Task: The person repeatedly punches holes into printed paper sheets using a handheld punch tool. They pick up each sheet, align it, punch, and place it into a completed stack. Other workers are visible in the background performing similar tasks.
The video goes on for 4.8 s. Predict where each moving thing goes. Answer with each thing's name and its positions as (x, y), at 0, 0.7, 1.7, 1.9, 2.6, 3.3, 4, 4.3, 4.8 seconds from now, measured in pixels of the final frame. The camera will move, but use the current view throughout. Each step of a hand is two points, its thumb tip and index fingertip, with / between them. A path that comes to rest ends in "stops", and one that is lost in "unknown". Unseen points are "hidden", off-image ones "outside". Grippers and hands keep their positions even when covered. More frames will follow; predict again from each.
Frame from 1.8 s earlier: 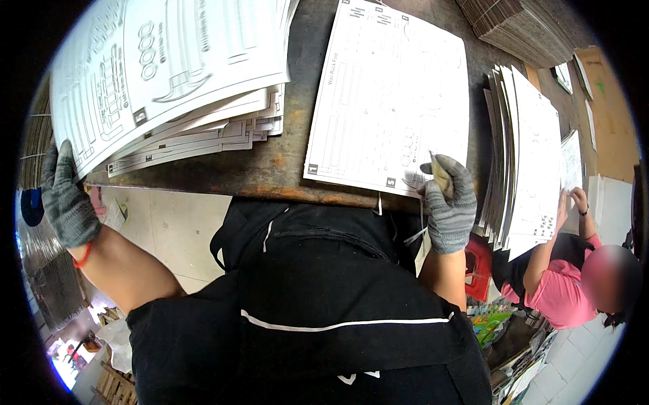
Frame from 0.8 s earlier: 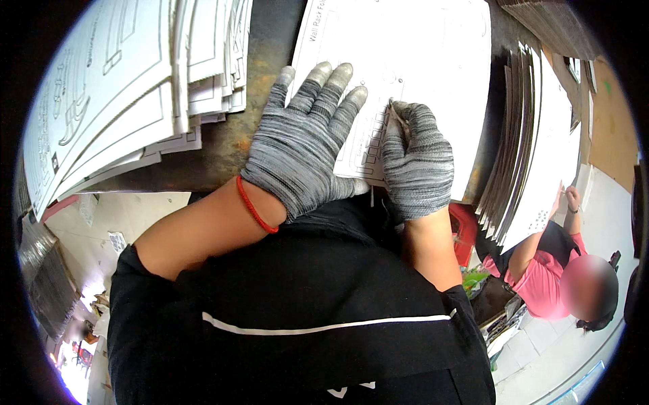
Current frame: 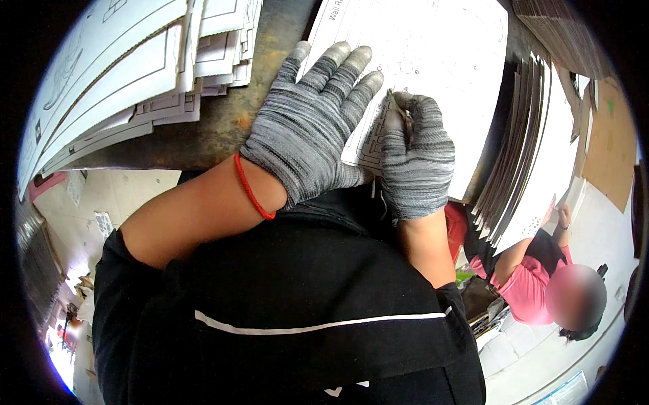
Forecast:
small hand punch tool: (400, 110) (382, 162) (472, 204) (455, 174) (435, 136) (401, 124) (401, 118) (392, 119) (408, 175)
printed instruction sheet: (411, 66) (411, 66) outside hidden hidden hidden hidden hidden hidden
left hand: (361, 166)/(375, 73) (354, 160)/(373, 70) (185, 186)/(191, 163) unknown
right hand: (388, 111)/(393, 100) (375, 166)/(378, 153) (452, 200)/(483, 187) (435, 176)/(466, 158) (419, 138)/(431, 117) (393, 125)/(396, 112) (390, 117)/(394, 107) (379, 123)/(384, 114) (403, 172)/(408, 159)

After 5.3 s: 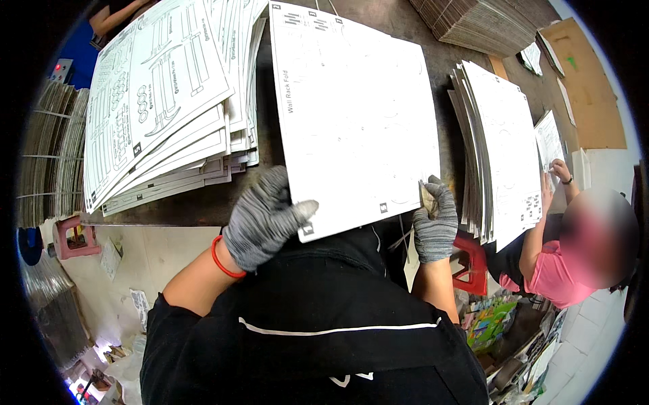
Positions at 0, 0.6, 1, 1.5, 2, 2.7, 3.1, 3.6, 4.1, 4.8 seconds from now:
small hand punch tool: (428, 198) (413, 185) (387, 166) (370, 154) (373, 195) (361, 159) (361, 201) (428, 200) (424, 202) (413, 184)
printed instruction sheet: (360, 116) (153, 98) (165, 117) (165, 117) (165, 117) (165, 117) (165, 117) (165, 117) (165, 117) hidden
printed instruction sheet: hidden (359, 122) (359, 122) (359, 122) (359, 122) (359, 122) (359, 122) (367, 118) (363, 112) (156, 60)
left hand: (314, 204)/(307, 178) (77, 174)/(69, 166) (351, 213)/(350, 155) (358, 212)/(345, 146) (355, 204)/(344, 143) (353, 205)/(345, 142) (350, 201)/(344, 141) (297, 200)/(288, 183) (305, 185)/(302, 175) (68, 178)/(65, 153)
right hand: (420, 209)/(426, 185) (406, 198)/(409, 173) (380, 166)/(382, 156) (367, 153)/(368, 149) (368, 196)/(368, 191) (355, 161)/(358, 155) (356, 201)/(359, 197) (422, 210)/(426, 188) (418, 216)/(424, 191) (401, 192)/(413, 170)

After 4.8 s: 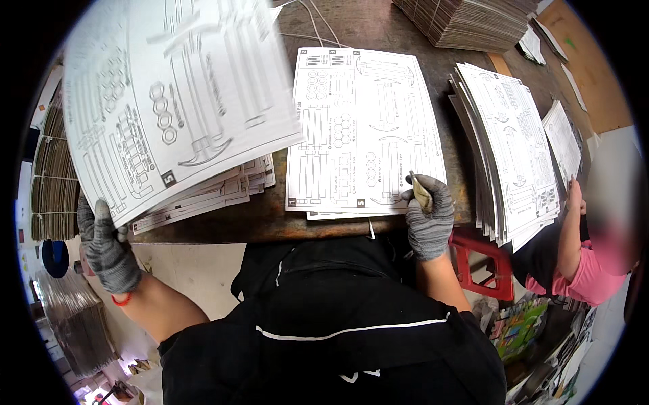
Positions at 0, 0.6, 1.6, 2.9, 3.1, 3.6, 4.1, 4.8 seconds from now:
small hand punch tool: (421, 192) (420, 184) (364, 180) (358, 208) (363, 204) (430, 202) (423, 195) (417, 188)
printed instruction sheet: (172, 96) (195, 164) (195, 164) (195, 164) (195, 164) (195, 164) hidden hidden
printed instruction sheet: (363, 130) (363, 130) (363, 130) (363, 130) (363, 130) (362, 140) (169, 107) (192, 124)
left hand: (101, 199)/(97, 178) (265, 243)/(262, 227) (354, 216)/(341, 160) (348, 208)/(338, 157) (345, 206)/(334, 155) (322, 213)/(315, 183) (114, 199)/(97, 181) (137, 183)/(119, 173)
right hand: (410, 201)/(419, 179) (409, 192)/(413, 173) (358, 181)/(361, 178) (352, 208)/(356, 205) (357, 206)/(360, 200) (426, 215)/(429, 190) (416, 210)/(417, 181) (411, 197)/(414, 176)

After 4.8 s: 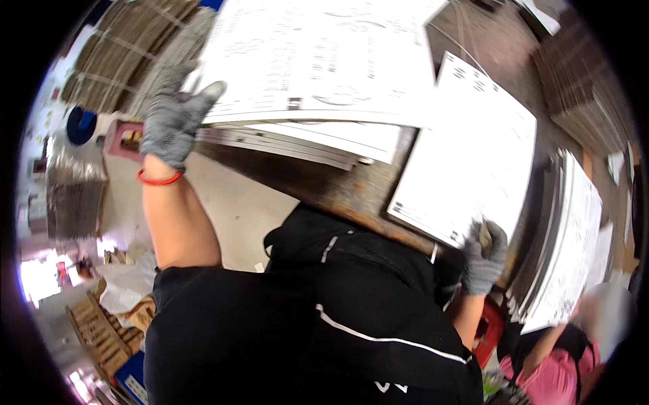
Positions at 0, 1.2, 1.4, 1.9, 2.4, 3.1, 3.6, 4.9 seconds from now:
small hand punch tool: (485, 236) (464, 200) (463, 196) (454, 230) (453, 233) (456, 198) (445, 232) (477, 239)
printed instruction sheet: (319, 56) (278, 65) (278, 65) (278, 65) (278, 65) (278, 65) (278, 65) hidden
printed instruction sheet: (469, 152) (469, 152) (469, 152) (469, 152) (469, 152) (469, 152) (469, 152) (286, 27)
left hand: (222, 85)/(202, 65) (431, 243)/(449, 182) (431, 239)/(450, 180) (431, 234)/(451, 177) (431, 234)/(450, 176) (429, 235)/(449, 176) (429, 230)/(446, 175) (158, 93)/(152, 80)
right hand: (475, 240)/(488, 224) (461, 195)/(464, 192) (459, 194)/(462, 195) (451, 227)/(452, 224) (448, 230)/(451, 228) (451, 196)/(456, 194) (442, 232)/(444, 228) (468, 243)/(481, 225)

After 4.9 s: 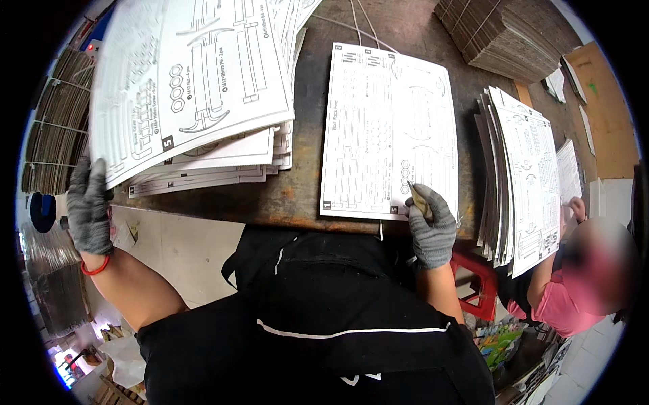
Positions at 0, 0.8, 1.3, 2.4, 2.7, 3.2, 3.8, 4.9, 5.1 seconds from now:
small hand punch tool: (420, 202) (395, 170) (393, 207) (382, 212) (437, 216) (448, 209) (412, 189) (392, 174) (392, 203)
printed instruction sheet: (188, 71) (184, 121) (184, 121) (184, 121) (184, 121) (184, 121) hidden hidden hidden
printed instruction sheet: (390, 132) (390, 132) (390, 132) (390, 132) (396, 134) (399, 122) (208, 73) (209, 120) (209, 120)
right hand: (413, 209)/(419, 188) (390, 169)/(392, 164) (386, 206)/(389, 200) (377, 212)/(377, 206) (433, 213)/(439, 203) (438, 218)/(447, 198) (407, 199)/(409, 181) (387, 178)/(390, 171) (387, 203)/(388, 194)

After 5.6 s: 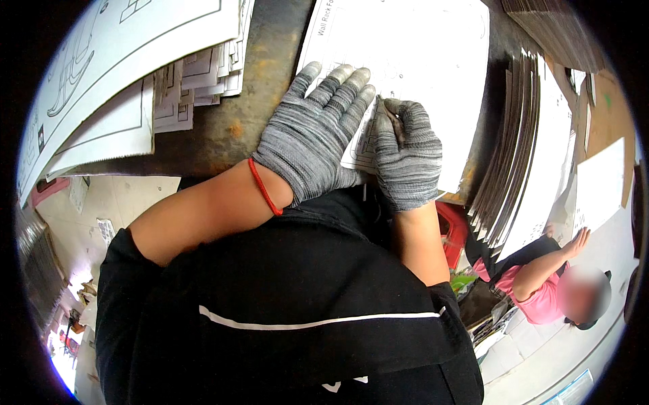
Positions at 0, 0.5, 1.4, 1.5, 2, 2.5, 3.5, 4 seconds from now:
small hand punch tool: (392, 118) (368, 169) (427, 172) (431, 176) (462, 210) (426, 150) (391, 113) (384, 164)
printed instruction sheet: (398, 76) (398, 76) (398, 61) (399, 59) outside (89, 24) stops
left hand: (361, 170)/(369, 86) (352, 160)/(366, 84) (291, 139)/(277, 88) (298, 141)/(283, 80) unknown
right hand: (380, 117)/(385, 108) (362, 169)/(365, 157) (422, 186)/(434, 162) (422, 186)/(435, 164) (443, 205)/(470, 194) (413, 159)/(423, 135) (383, 118)/(388, 109) (379, 165)/(383, 157)

